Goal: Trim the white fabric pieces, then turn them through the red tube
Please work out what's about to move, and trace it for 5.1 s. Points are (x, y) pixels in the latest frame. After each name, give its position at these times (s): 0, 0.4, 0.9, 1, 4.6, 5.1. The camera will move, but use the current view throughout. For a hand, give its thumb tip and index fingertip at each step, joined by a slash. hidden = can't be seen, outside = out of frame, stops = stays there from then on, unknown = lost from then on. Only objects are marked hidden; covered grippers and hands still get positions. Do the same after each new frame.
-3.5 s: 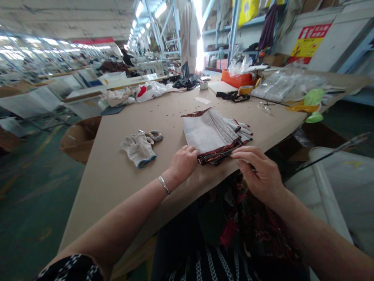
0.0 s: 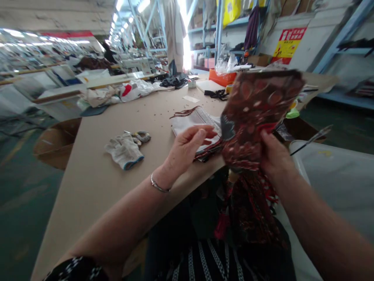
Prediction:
white fabric sleeve with red patterned side: (257, 117) (253, 209) (250, 213) (250, 213) hidden hidden
white fabric sleeve with red patterned side: (196, 123) (196, 123) (194, 131) (193, 128) (239, 163) (243, 164)
left hand: (204, 133)/(211, 133) (190, 159)/(193, 155) (190, 153)/(191, 155) (189, 151)/(191, 153) (220, 154)/(216, 154) (218, 158)/(213, 157)
right hand: (258, 134)/(252, 132) (258, 197)/(258, 196) (215, 155)/(210, 151) (200, 150)/(196, 146) (242, 179)/(245, 186) (240, 172)/(233, 162)

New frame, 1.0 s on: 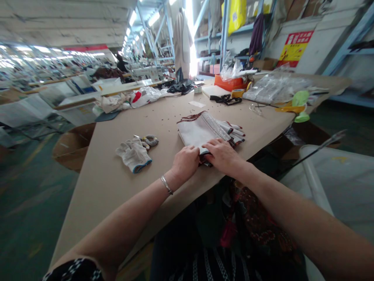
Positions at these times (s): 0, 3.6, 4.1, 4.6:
white fabric sleeve with red patterned side: (202, 133) (248, 168) (253, 170) (267, 211)
left hand: (196, 155)/(198, 157) (228, 159)/(224, 159) (226, 163)/(221, 161) (273, 270)/(286, 270)
right hand: (207, 154)/(203, 150) (250, 184)/(254, 192) (249, 178)/(240, 168) (262, 198)/(260, 198)

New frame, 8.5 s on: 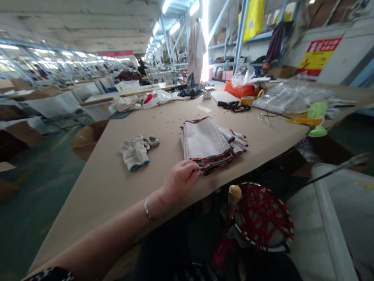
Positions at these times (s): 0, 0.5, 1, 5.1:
white fabric sleeve with red patterned side: (205, 140) (203, 140) (200, 139) (245, 221)
left hand: (199, 173)/(203, 172) (196, 161)/(196, 163) (194, 152)/(196, 155) (194, 159)/(196, 161)

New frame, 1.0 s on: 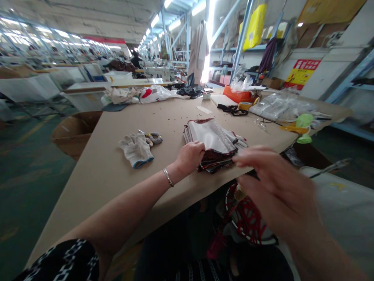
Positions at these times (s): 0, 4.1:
white fabric sleeve with red patterned side: (209, 138) (262, 212)

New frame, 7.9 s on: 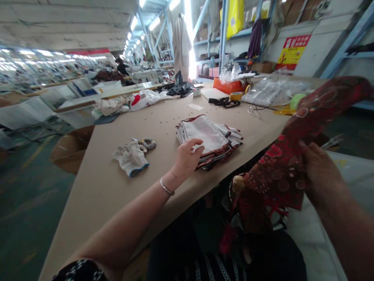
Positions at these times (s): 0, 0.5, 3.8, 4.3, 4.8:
white fabric sleeve with red patterned side: (295, 148) (252, 210) (252, 210) hidden hidden
white fabric sleeve with red patterned side: (205, 133) (204, 135) hidden (252, 212) (252, 212)
left hand: (203, 148)/(205, 144) (202, 153)/(201, 157) (196, 157)/(198, 153) (195, 155)/(197, 155) (192, 146)/(192, 148)
right hand: (293, 144)/(281, 148) (261, 172)/(261, 169) unknown

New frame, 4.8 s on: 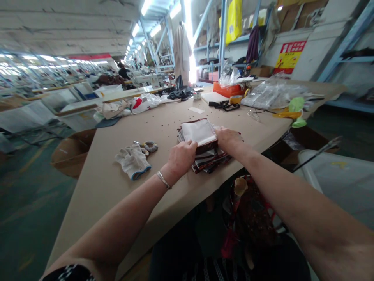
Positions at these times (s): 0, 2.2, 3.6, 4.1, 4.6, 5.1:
white fabric sleeve with red patterned side: (199, 133) (226, 194) (271, 197) (256, 215) stops
white fabric sleeve with red patterned side: hidden (201, 133) (201, 133) (197, 131) (202, 134) (199, 145)
left hand: (193, 149)/(194, 150) (212, 198)/(211, 202) (214, 137)/(212, 137) (213, 141)/(212, 141) (196, 145)/(199, 146) (184, 168)/(186, 171)
right hand: (218, 136)/(213, 136) (245, 196)/(242, 197) (277, 183)/(274, 185) (266, 189)/(265, 185) (212, 153)/(208, 145) (221, 155)/(214, 145)

